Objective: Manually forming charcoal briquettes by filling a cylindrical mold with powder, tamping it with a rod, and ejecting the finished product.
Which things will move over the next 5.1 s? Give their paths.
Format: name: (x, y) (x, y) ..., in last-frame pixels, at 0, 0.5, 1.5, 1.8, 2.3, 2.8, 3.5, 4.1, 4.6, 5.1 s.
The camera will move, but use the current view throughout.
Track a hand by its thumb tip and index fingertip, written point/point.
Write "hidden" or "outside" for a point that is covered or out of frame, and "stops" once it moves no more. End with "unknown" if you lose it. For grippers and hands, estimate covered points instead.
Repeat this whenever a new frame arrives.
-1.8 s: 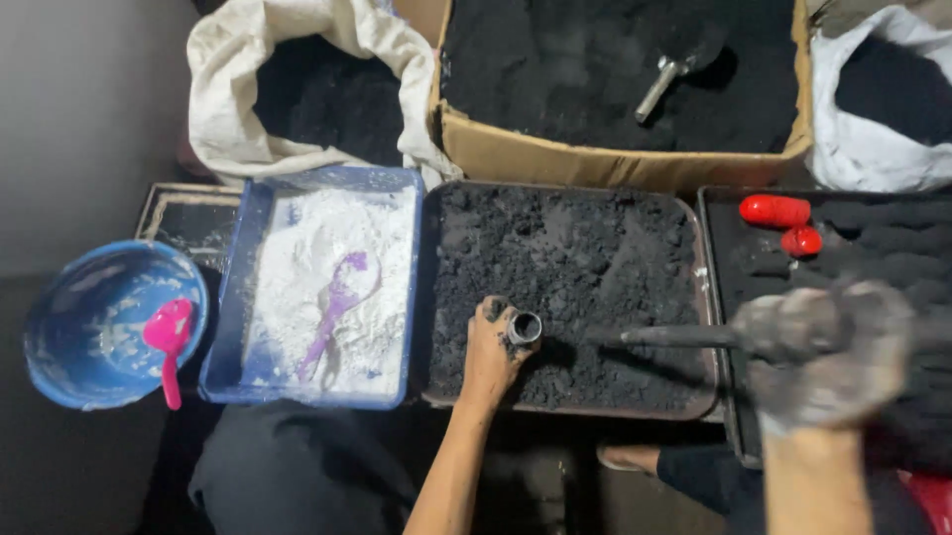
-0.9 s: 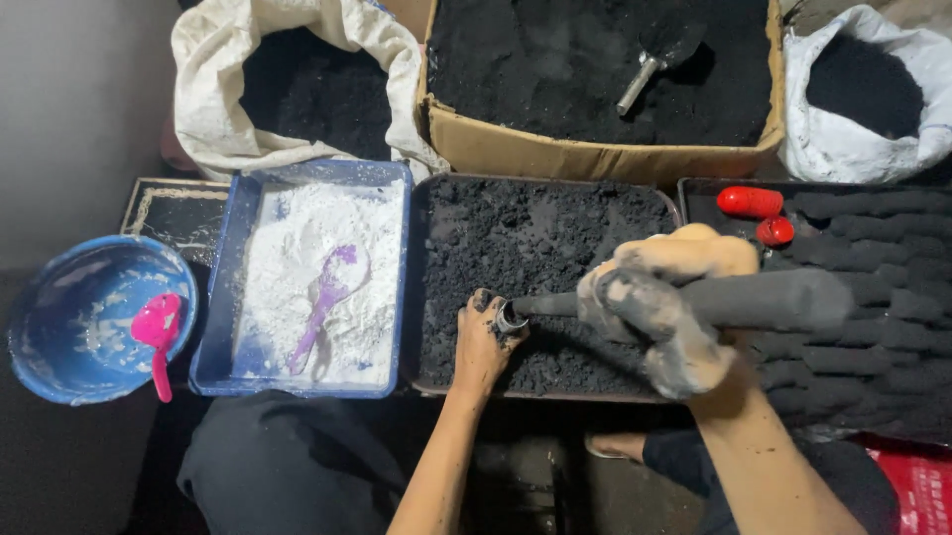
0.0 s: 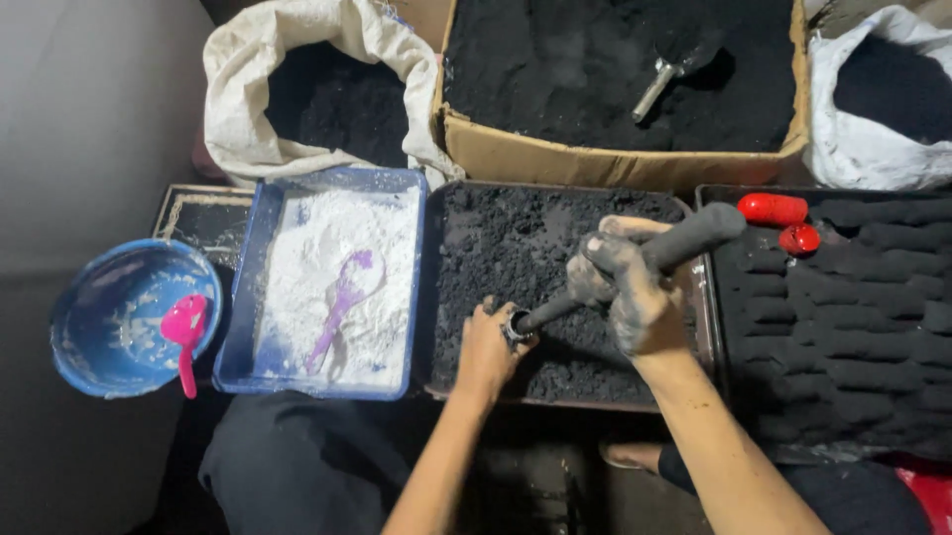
dark tamping rod: (617, 275) (617, 268) (565, 301) (554, 321) (591, 314) (568, 325) (513, 342) (549, 318) (542, 267) (568, 266)
left hand: (534, 348)/(518, 316) (534, 369)/(526, 297) (540, 327)/(533, 328) (538, 331)/(528, 319) (550, 327)/(541, 328) (533, 331)/(533, 319) (539, 335)/(534, 329) (540, 346)/(535, 329) (542, 329)/(535, 321) (544, 330)/(539, 322)
right hand: (589, 229)/(601, 235) (584, 232)/(591, 223) (535, 272)/(545, 277) (532, 286)/(539, 287) (533, 281)/(554, 319) (538, 294)/(558, 332) (453, 347)/(491, 355) (491, 291)/(534, 341) (499, 285)/(533, 298) (598, 266)/(552, 284)

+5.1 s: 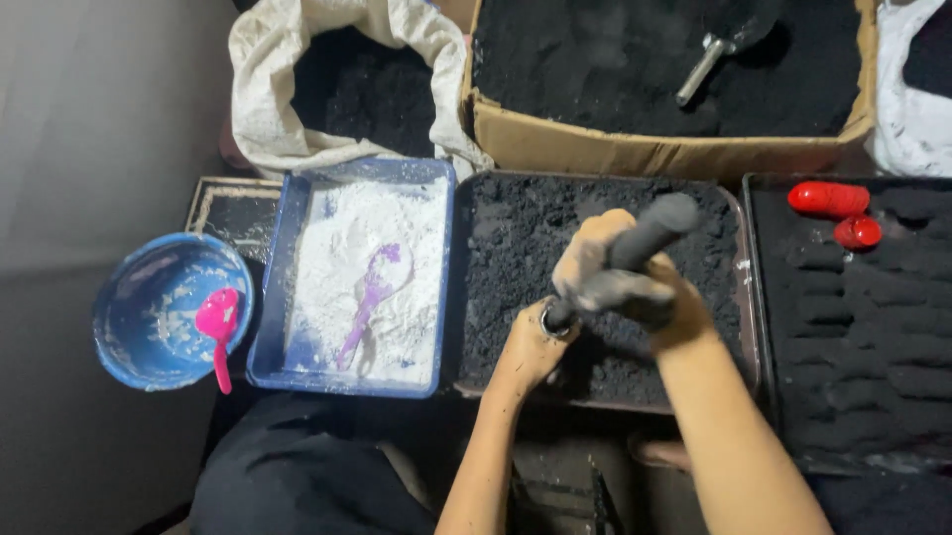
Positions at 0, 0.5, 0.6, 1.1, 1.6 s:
dark tamping rod: (614, 265) (587, 280) (532, 298) (552, 255) (563, 304)
left hand: (578, 325)/(573, 317) (571, 324)/(567, 322) (566, 328)/(562, 324) (566, 329)/(564, 323) (558, 332)/(557, 322)
right hand: (650, 266)/(595, 283) (534, 252)/(556, 276) (496, 325)/(509, 324) (502, 276)/(524, 288) (567, 360)/(552, 352)

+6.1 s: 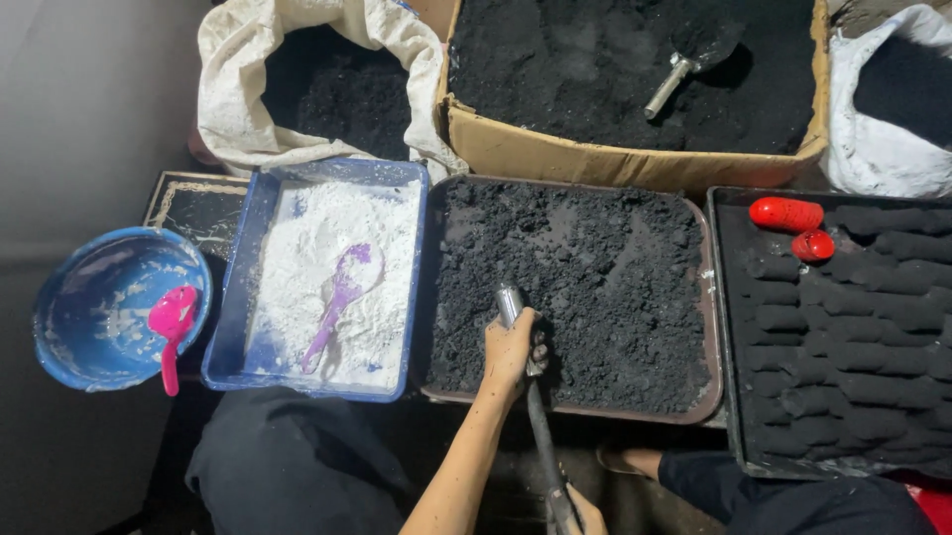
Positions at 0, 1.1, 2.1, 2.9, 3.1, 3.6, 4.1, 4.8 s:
metal cylindrical mold: (515, 315) (513, 319) (514, 324) (514, 328) (514, 327) (518, 331) (519, 339) (524, 351)
dark tamping rod: (546, 453) (543, 450) (538, 434) (537, 428) stops
left hand: (536, 314)/(530, 321) (531, 314)/(524, 320) (531, 316)/(524, 321) (531, 316)/(524, 325) (532, 316)/(523, 323) (533, 317)/(526, 325) (540, 317)/(525, 325) (546, 333)/(531, 341)
right hand: (557, 492)/(557, 475) (548, 474)/(543, 503) (541, 456)/(543, 489) (540, 445)/(539, 475) (537, 443)/(538, 476) (544, 447)/(529, 456) (554, 452)/(548, 442) (559, 456)/(553, 445)

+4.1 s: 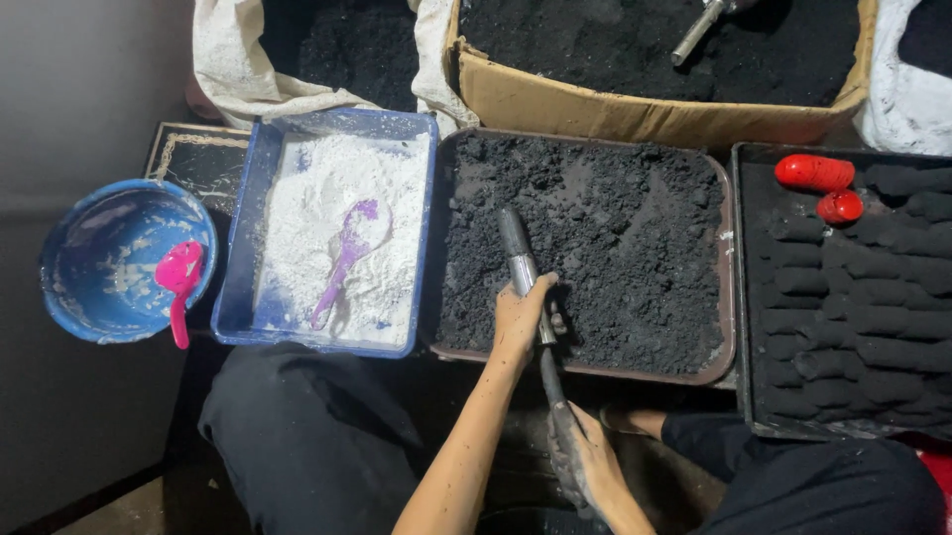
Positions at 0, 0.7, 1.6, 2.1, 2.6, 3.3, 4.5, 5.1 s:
metal cylindrical mold: (533, 297) (537, 309) (537, 324) (531, 326) (529, 333) (595, 242) (597, 230) (597, 230)
dark tamping rod: (552, 383) (554, 386) (553, 381) (550, 383) (551, 384) (607, 280) (612, 255) (612, 255)
cylindrical charcoal briquette: (513, 232) (516, 236) (515, 233) (523, 232) (502, 208) (527, 208) (710, 269) outside
left hand: (555, 275)/(539, 283) (561, 292)/(545, 299) (538, 230)/(471, 207) (536, 240)/(491, 194) (529, 212)/(478, 191) (514, 195)/(531, 219) (654, 280)/(613, 274) (588, 308)/(589, 313)
right hand: (565, 410)/(558, 400) (571, 413)/(563, 403) (567, 412)/(559, 429) (561, 449)/(566, 416) (567, 419)/(569, 449) (605, 337)/(614, 334) (685, 294)/(734, 248) outside

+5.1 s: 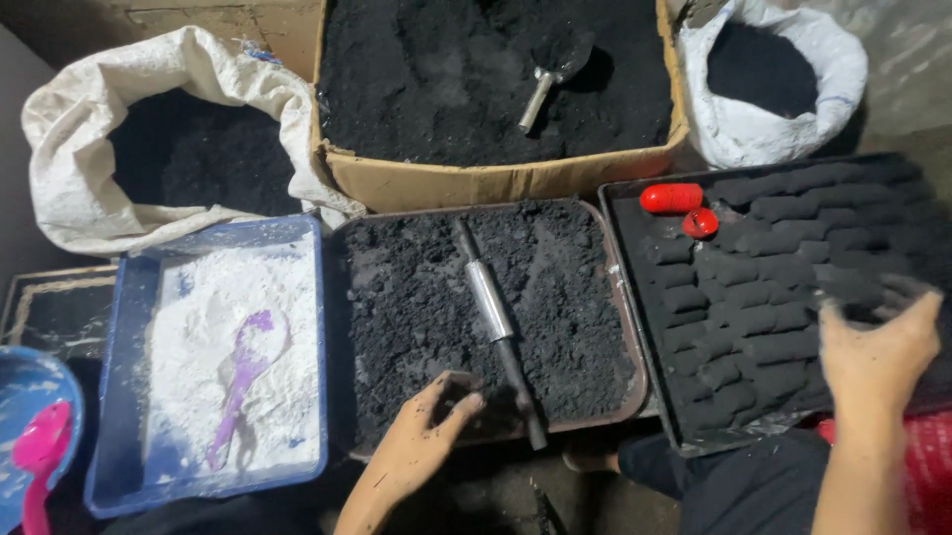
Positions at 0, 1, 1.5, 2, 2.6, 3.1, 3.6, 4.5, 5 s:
metal cylindrical mold: (489, 300) (489, 300) (489, 300) (489, 300) (487, 297) (467, 356) (400, 312) (328, 317) (348, 312)
dark tamping rod: (500, 331) (500, 331) (500, 331) (500, 331) (499, 334) (508, 405) (596, 396) (549, 291) (549, 291)
cylindrical charcoal briquette: (860, 288) (847, 212) hidden hidden hidden hidden hidden hidden hidden
left hand: (479, 393)/(485, 394) (478, 383)/(481, 376) (444, 368)/(446, 363) (425, 365)/(418, 349) (437, 372)/(438, 327) (437, 355)/(475, 327) (404, 341)/(395, 294) (368, 334)/(359, 304) (381, 329)/(380, 306)
right hand: (825, 298)/(886, 283) (811, 222)/(862, 204) unknown

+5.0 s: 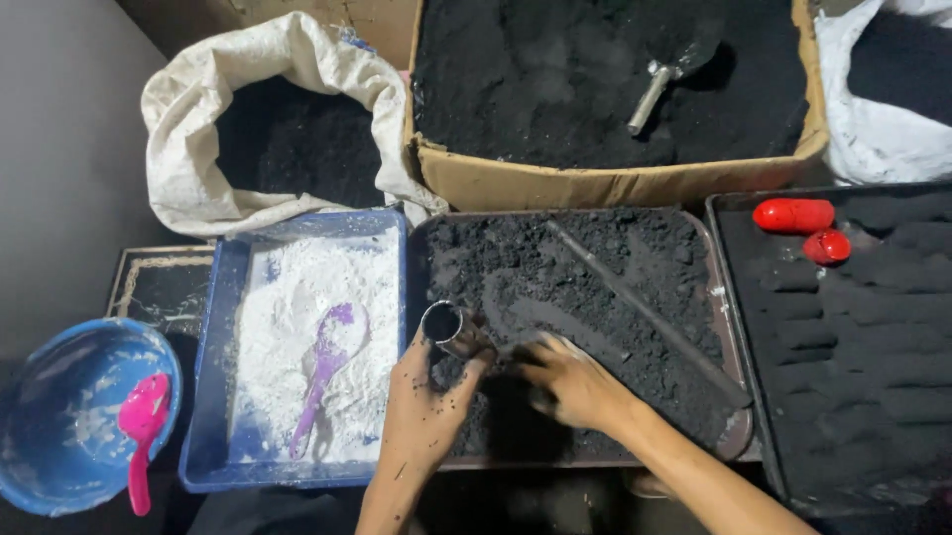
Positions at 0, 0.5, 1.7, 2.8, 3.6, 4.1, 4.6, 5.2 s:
metal cylindrical mold: (451, 328) (439, 322) (483, 332) (480, 362) (468, 350) (464, 345) (427, 342) (433, 336)
left hand: (484, 350)/(482, 323) (480, 342)/(472, 317) (513, 359)/(497, 330) (505, 390)/(499, 359) (494, 373)/(482, 348) (487, 369)/(478, 338) (458, 361)/(447, 337) (468, 354)/(443, 316)
right hand: (532, 399)/(506, 372) (538, 409)/(526, 388) (548, 373)/(543, 363) (532, 304)/(528, 298) (519, 371)/(559, 359) (533, 295)/(548, 306) (473, 438)/(454, 410) (559, 428)/(538, 397)

